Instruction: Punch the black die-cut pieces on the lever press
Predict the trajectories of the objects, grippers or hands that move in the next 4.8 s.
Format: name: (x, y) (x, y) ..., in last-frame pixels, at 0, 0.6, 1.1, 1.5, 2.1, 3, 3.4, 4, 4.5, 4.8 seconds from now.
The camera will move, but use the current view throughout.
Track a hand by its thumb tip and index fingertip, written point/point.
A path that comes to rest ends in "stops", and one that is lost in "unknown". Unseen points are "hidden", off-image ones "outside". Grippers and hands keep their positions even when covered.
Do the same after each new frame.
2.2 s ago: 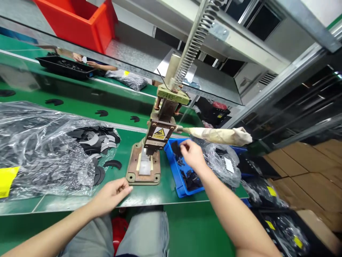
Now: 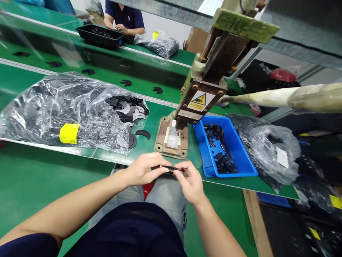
tape-wrapped press lever: (291, 97) (328, 97) (225, 141) (226, 140) (226, 139) (227, 141) (226, 138) stops
narrow black plastic clip: (170, 168) (172, 131) stops
black crescent die-cut piece: (143, 133) (144, 133) (144, 132) (145, 132) (151, 124) (173, 127) (172, 134) (172, 134) (172, 131) (172, 131)
left hand: (166, 170)/(173, 166) (166, 131)/(170, 131) (167, 130)/(171, 131) (143, 135)/(147, 129) (155, 126)/(150, 128) (177, 131)/(174, 130) (179, 130)/(176, 129) (178, 130)/(175, 129) (168, 123)/(168, 125) (134, 130)/(133, 126)
right hand: (176, 171)/(176, 168) outside (217, 172)/(219, 179) (216, 169)/(219, 178) (218, 172)/(218, 178) (218, 173)/(219, 178) (213, 164)/(215, 168) (217, 168)/(216, 173) (215, 166)/(217, 173) (216, 170)/(216, 173)

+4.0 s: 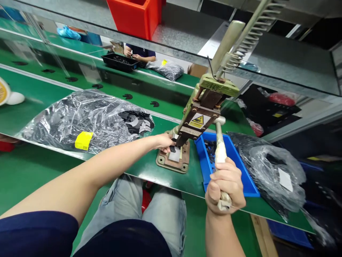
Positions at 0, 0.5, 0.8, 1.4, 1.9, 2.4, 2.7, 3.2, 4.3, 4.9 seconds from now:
tape-wrapped press lever: (221, 154) (220, 152) (220, 152) (219, 153) (221, 153) (221, 155) (220, 153) (219, 153) (218, 152) (264, 124)
gray-backed crescent die-cut piece: hidden hidden hidden (147, 146) (155, 147) (159, 144) (168, 142) (168, 141) (168, 143) (165, 147)
left hand: (179, 144)/(176, 143) (170, 137)/(170, 139) (139, 141)/(139, 137) (143, 153)/(148, 141) (152, 151)/(151, 151) (159, 146)/(153, 145) (173, 143)/(167, 144) (172, 140)/(167, 142) (174, 145)/(171, 143) (172, 144)/(164, 146)
right hand: (212, 180)/(212, 186) (211, 178)/(213, 186) (211, 182)/(212, 186) (210, 179)/(212, 186) (210, 181)/(211, 186) (211, 182)/(212, 188) (211, 181)/(212, 188) (211, 180)/(213, 186) (212, 184)/(213, 190) (225, 146)/(239, 139)

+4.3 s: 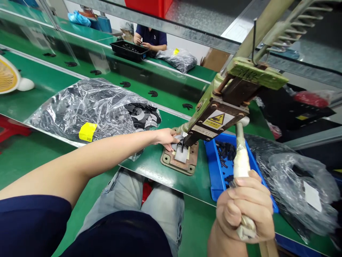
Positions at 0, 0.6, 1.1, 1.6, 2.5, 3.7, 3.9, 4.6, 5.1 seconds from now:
tape-wrapped press lever: (242, 163) outside stops
narrow black plastic clip: (183, 146) (180, 148) (180, 166) (174, 162) (178, 173) hidden hidden hidden hidden
black crescent die-cut piece: (181, 146) (178, 148) (175, 164) (170, 159) (174, 171) hidden hidden hidden hidden
gray-backed crescent die-cut piece: (176, 142) (172, 146) (171, 162) (168, 165) (171, 174) hidden hidden hidden hidden
left hand: (182, 144)/(178, 142) (180, 144)/(171, 145) (180, 163)/(170, 161) (175, 158)/(170, 152) (179, 167)/(175, 164) (166, 166)/(161, 169) stops
right hand: (231, 203)/(229, 209) (251, 156)/(274, 149) (175, 164)/(175, 165) (175, 168)/(173, 167) (180, 177)/(176, 173) (242, 151)/(245, 147) (229, 184)/(230, 168) (232, 183)/(230, 176) (225, 181)/(227, 178)

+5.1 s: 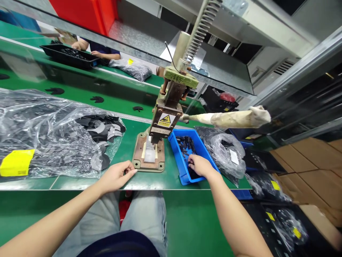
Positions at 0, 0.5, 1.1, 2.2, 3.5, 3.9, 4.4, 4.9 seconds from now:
tape-wrapped press lever: (230, 119) (230, 119) (230, 119) (228, 118) (187, 146) stops
narrow black plastic clip: (191, 163) (196, 155) (152, 173) (148, 145) stops
black crescent die-cut piece: hidden hidden hidden hidden (109, 158) (133, 138) (148, 140) (146, 142)
left hand: (135, 170)/(132, 173) (135, 166)/(133, 169) (150, 177)/(150, 174) (147, 145)/(147, 145) (103, 160)/(110, 156) (136, 143)/(131, 143) (150, 143)/(145, 143) (151, 146)/(148, 144)
right hand: (187, 164)/(188, 162) (198, 153)/(193, 153) (161, 169)/(157, 168) (227, 127)/(227, 112) (180, 171)/(183, 175) stops

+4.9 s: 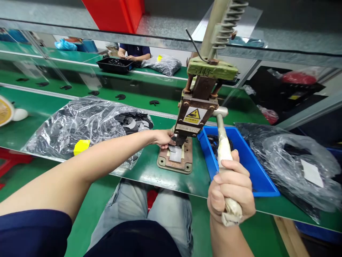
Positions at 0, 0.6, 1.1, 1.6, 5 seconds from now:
tape-wrapped press lever: (225, 151) (225, 152) (224, 152) (219, 152) (331, 114)
narrow black plastic clip: (176, 145) (176, 145) (176, 145) (176, 145) (156, 161)
black crescent die-cut piece: (173, 141) (175, 145) (175, 145) (175, 145) (150, 159)
gray-backed crescent die-cut piece: hidden hidden (143, 127) (163, 139) (139, 158)
left hand: (179, 147)/(175, 144) (132, 134)/(133, 128) (140, 128)/(141, 127) (166, 141)/(164, 136) (148, 164)/(139, 163)

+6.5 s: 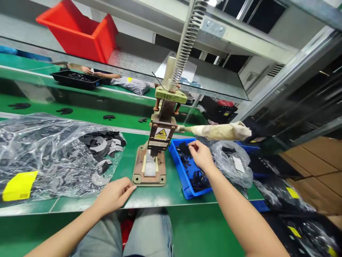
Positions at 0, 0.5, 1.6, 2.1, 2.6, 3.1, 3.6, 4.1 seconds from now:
tape-wrapped press lever: (219, 132) (219, 132) (219, 132) (219, 132) (219, 132) (217, 129) (183, 158) (183, 157)
narrow black plastic clip: hidden hidden hidden (179, 174) (144, 190) (141, 160) (145, 160) (145, 158)
left hand: (134, 186)/(130, 192) (133, 186)/(129, 192) (133, 187)/(128, 192) (139, 185)/(140, 181) (146, 193)/(152, 185) (139, 160)/(141, 159) (145, 160)/(149, 160) (114, 148)/(120, 142)

